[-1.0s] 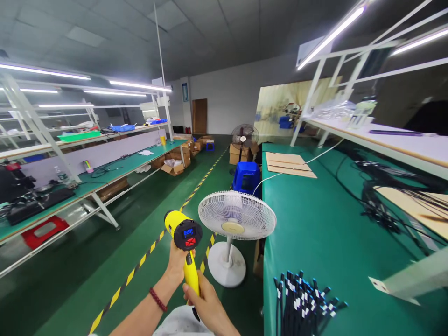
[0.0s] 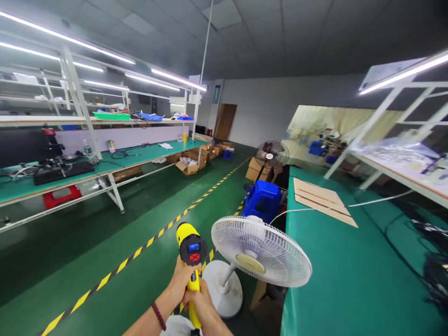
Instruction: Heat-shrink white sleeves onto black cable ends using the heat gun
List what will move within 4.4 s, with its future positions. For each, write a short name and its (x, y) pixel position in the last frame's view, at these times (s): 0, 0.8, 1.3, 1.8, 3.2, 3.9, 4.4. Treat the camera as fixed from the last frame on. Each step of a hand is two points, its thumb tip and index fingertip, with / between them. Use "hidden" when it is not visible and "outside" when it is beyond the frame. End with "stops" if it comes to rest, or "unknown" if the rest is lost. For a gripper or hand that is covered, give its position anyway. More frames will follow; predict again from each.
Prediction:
yellow heat gun: (192, 254) (180, 273) (176, 276) (179, 278) (187, 277) (186, 277) hidden
left hand: (204, 263)/(195, 259) (196, 278)/(184, 276) (191, 275)/(184, 277) (193, 275)/(187, 270) (200, 276)/(193, 266) (199, 279)/(190, 268) unknown
right hand: (186, 298)/(184, 290) (170, 322)/(170, 309) (182, 307)/(193, 272) (188, 299)/(202, 263) unknown

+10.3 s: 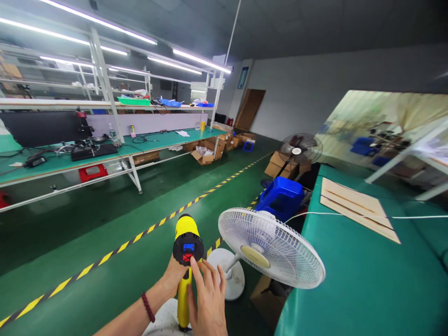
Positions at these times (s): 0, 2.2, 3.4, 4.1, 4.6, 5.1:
yellow heat gun: (188, 254) (186, 255) hidden (159, 262) (157, 264) (155, 266)
right hand: (195, 283)/(189, 260) (193, 283)/(188, 260) (182, 283)/(176, 258) (167, 294)/(159, 269) (167, 297)/(159, 271) (164, 300)/(156, 274)

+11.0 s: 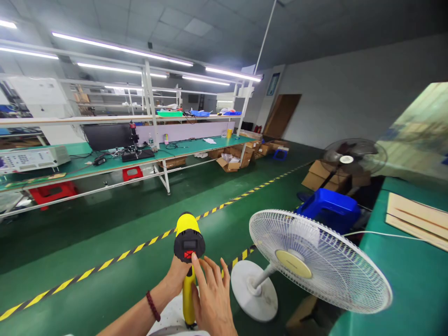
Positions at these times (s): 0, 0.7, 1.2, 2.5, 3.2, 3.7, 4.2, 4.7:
yellow heat gun: (188, 249) (191, 247) (194, 247) (193, 247) (192, 246) (192, 228) (192, 233) (190, 238)
left hand: (200, 256)/(191, 254) (203, 254)/(194, 254) (204, 252)/(194, 252) (205, 252)/(195, 253) (203, 249)/(195, 248) (205, 240)/(197, 233) (203, 248)/(198, 245) (198, 249)/(194, 246)
right hand: (200, 281)/(192, 255) (201, 279)/(193, 253) (205, 277)/(196, 251) (205, 278)/(196, 251) (203, 278)/(200, 250) (197, 276)/(202, 251) (190, 277)/(188, 267) (183, 275)/(186, 263)

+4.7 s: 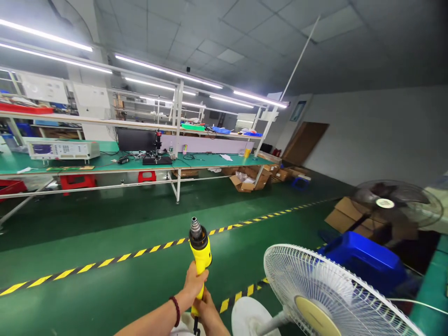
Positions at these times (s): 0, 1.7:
left hand: (209, 271)/(204, 267) (219, 278)/(217, 275)
right hand: (191, 297)/(193, 284) (204, 298)/(210, 272)

